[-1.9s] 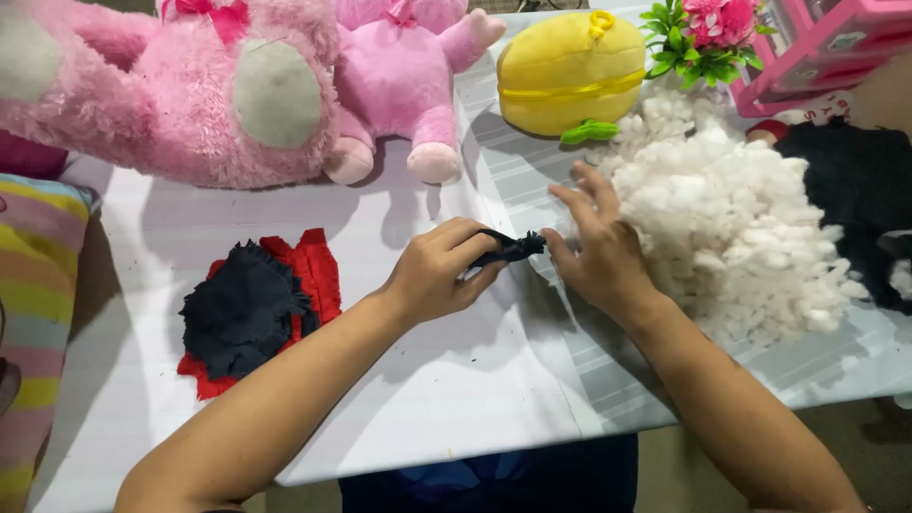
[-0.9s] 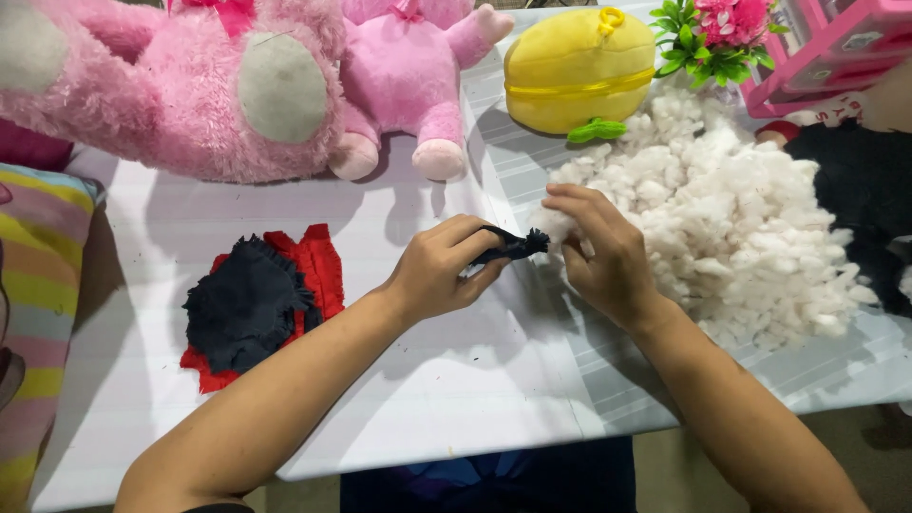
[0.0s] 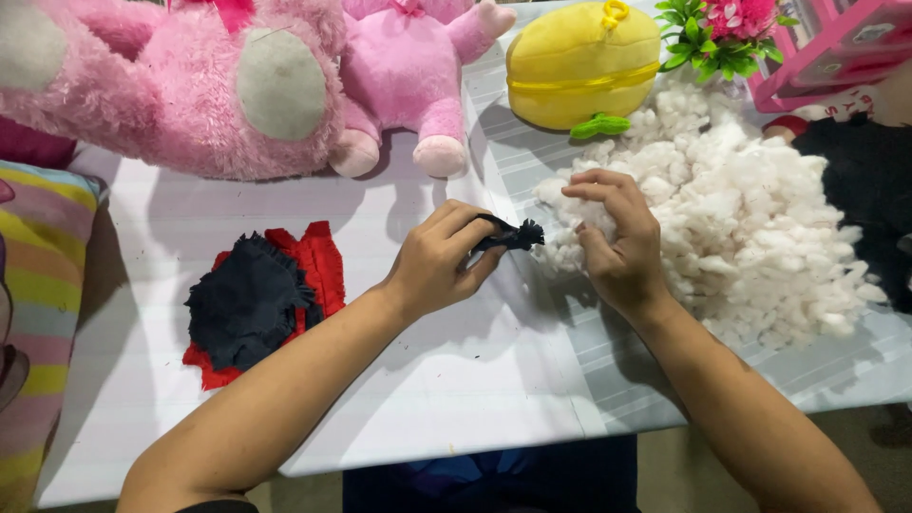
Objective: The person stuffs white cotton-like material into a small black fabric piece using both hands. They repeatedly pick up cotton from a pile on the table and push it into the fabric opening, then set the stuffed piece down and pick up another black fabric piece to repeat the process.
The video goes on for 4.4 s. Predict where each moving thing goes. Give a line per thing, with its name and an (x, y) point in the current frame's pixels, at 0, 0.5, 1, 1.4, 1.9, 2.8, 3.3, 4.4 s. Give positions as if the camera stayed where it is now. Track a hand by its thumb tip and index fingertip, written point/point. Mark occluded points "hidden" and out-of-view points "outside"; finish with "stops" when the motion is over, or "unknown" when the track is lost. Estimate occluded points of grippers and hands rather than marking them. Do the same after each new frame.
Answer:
small black fabric piece: (509, 237) (503, 227) (498, 222) (500, 222) (509, 233) (511, 242) (506, 242) (509, 249)
small tuft of white cotton: hidden hidden hidden (558, 269) (558, 225) (519, 261) (519, 251) (511, 248)
left hand: (503, 241)/(500, 238) (492, 231)/(494, 229) (486, 223)/(490, 227) (495, 228)/(489, 229) (506, 239)/(499, 243) (510, 254)/(511, 253) (509, 255)/(514, 249) (502, 261)/(503, 259)
right hand: (589, 220)/(567, 192) (580, 202)/(594, 199) (556, 238)/(551, 224) (541, 269)/(538, 255) (554, 230)/(564, 232) (528, 260)/(526, 257) (522, 263)/(517, 251) (531, 253)/(519, 250)

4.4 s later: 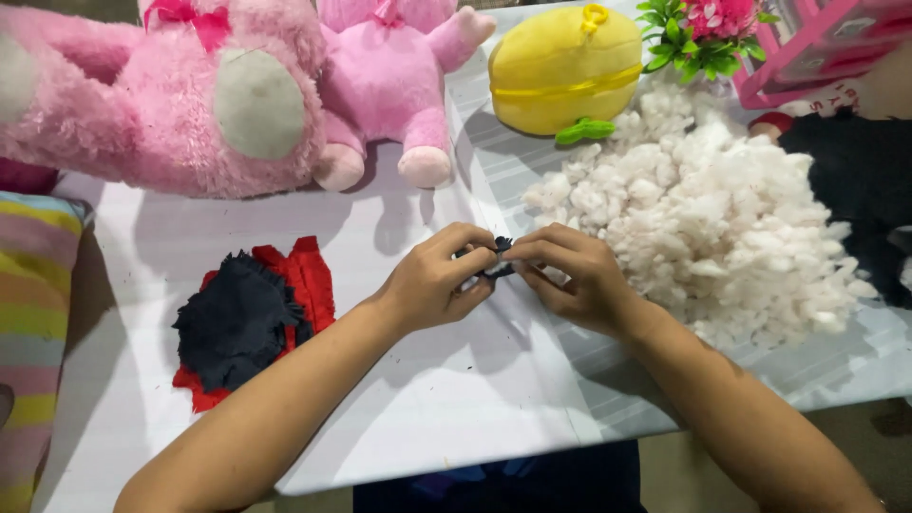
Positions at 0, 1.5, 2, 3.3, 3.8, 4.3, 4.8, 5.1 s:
small tuft of white cotton: (497, 258) hidden hidden (516, 259) hidden hidden hidden hidden
left hand: (490, 271)/(491, 269) (506, 270)/(507, 272) (503, 268)/(506, 266) (500, 269)/(509, 264) (496, 263)/(506, 258) (490, 265)/(515, 265) (487, 267)/(514, 272) (500, 269)/(505, 273)
right hand: (518, 262)/(505, 260) (517, 271)/(512, 264) (517, 273)/(510, 273) (530, 247)/(541, 249) (521, 263)/(509, 257) (528, 258)/(515, 258) stops

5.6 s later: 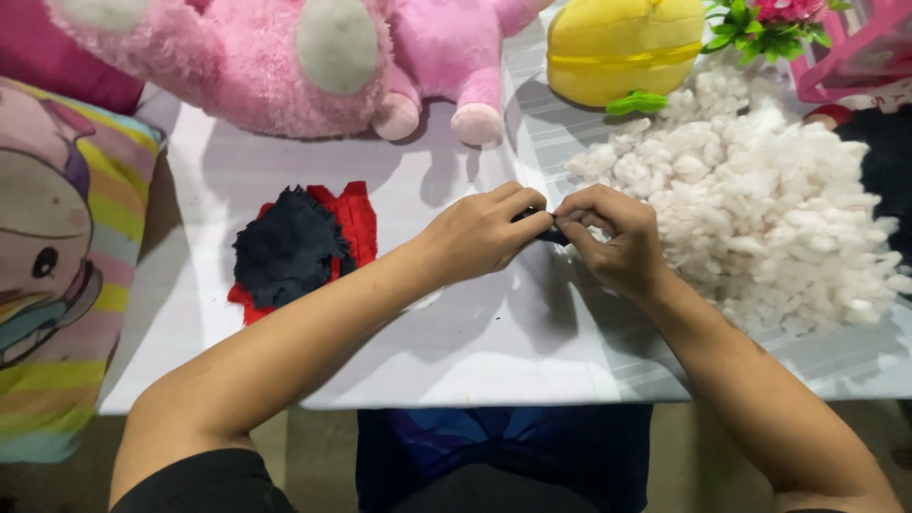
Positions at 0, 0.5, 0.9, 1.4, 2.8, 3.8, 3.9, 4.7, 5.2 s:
small black fabric piece: (550, 229) (552, 225) (560, 241) (557, 228) (544, 222) (546, 211) stops
left hand: (538, 220)/(537, 225) (529, 227)/(535, 225) (538, 243)/(545, 240) (534, 226)/(540, 224) (537, 220)/(546, 216) (537, 209)/(547, 206) stops
right hand: (565, 215)/(560, 213) (578, 195)/(580, 190) (575, 199)/(576, 194) (574, 198)/(575, 201) (572, 185)/(561, 189) (563, 199)/(554, 192) stops

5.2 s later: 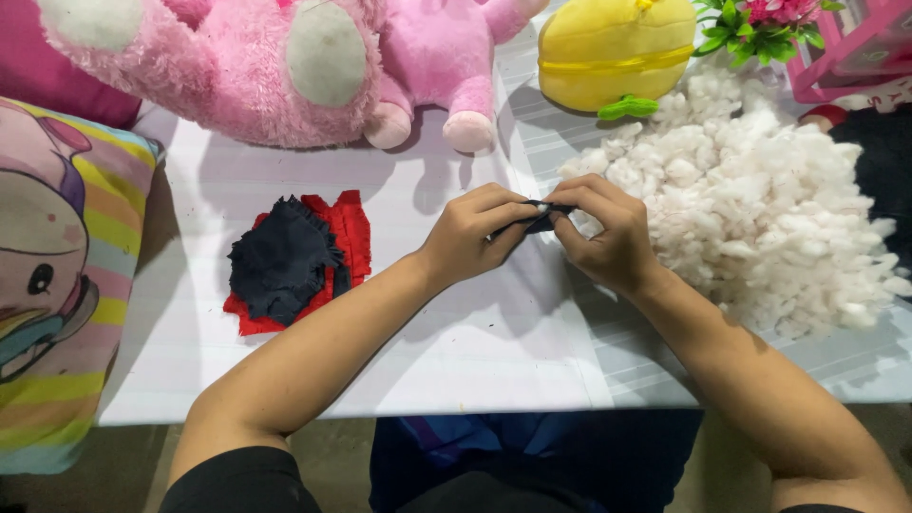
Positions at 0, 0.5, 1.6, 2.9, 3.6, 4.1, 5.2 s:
left hand: (532, 213)/(544, 212) (531, 210)/(543, 207) (535, 214)/(540, 200) (536, 218)/(542, 203) (533, 214)/(543, 193) (531, 212)/(545, 199) (537, 232)/(539, 221)
right hand: (559, 206)/(549, 202) (553, 200)/(548, 193) (547, 205)/(546, 210) (562, 197)/(564, 194) (569, 197)/(567, 188) (563, 200)/(559, 194) (545, 215)/(552, 208)

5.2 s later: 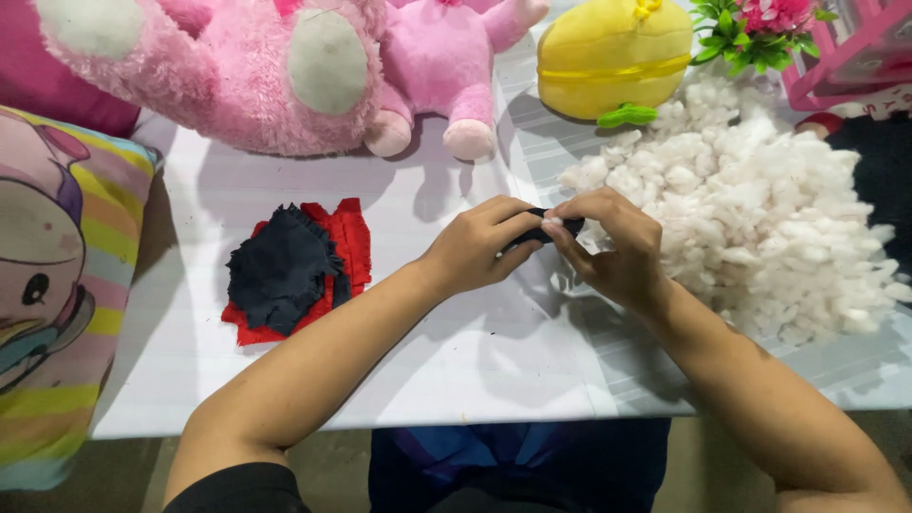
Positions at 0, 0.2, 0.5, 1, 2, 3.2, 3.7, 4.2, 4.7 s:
left hand: (539, 239)/(541, 229) (538, 237)/(540, 231) (537, 234)/(544, 223) (538, 235)/(537, 227) (526, 219)/(540, 213) (530, 218)/(540, 216) (523, 211)/(534, 210) stops
right hand: (547, 222)/(554, 216) (543, 224)/(544, 227) (553, 216)/(559, 218) (548, 226)/(546, 221) (542, 240)/(544, 236) (588, 203)/(568, 191) (587, 217)/(567, 199) (582, 222)/(567, 207) (584, 193)/(568, 186)

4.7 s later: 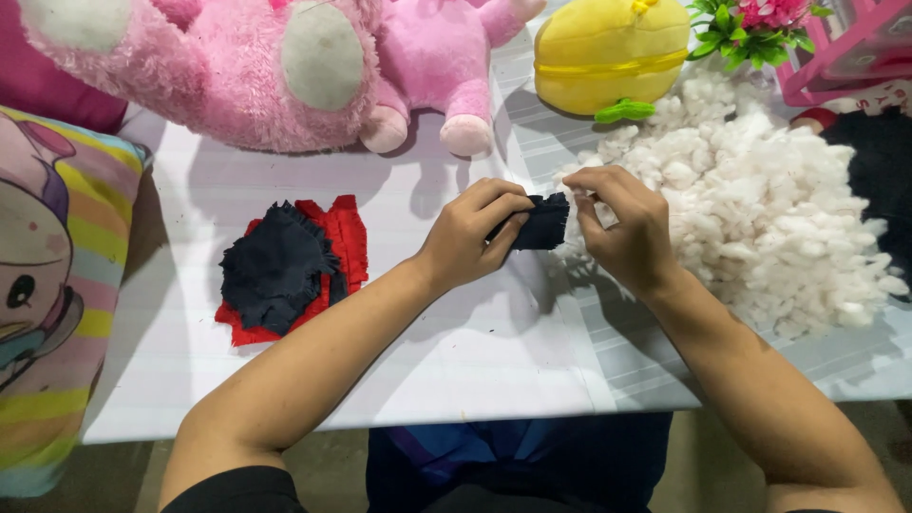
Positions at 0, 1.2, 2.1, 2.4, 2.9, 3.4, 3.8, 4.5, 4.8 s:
small black fabric piece: (540, 224) (540, 235) (539, 242) (543, 240) (542, 235) (544, 246) (541, 246) (529, 243) (528, 239)
left hand: (523, 210)/(535, 208) (530, 221)/(534, 219) (534, 225)/(537, 225) (535, 225)/(537, 229) (532, 219)/(535, 223) (536, 229)/(539, 235) (535, 229)/(539, 235) (532, 224)/(538, 222) (533, 219)/(537, 217)
right hand: (584, 189)/(568, 181) (571, 197)/(587, 178) (552, 212)/(572, 219) (569, 201)/(561, 186) (566, 198)/(566, 203) (556, 208)/(555, 209) (555, 220)/(548, 220) (551, 229)/(540, 229) (546, 231)/(537, 220)

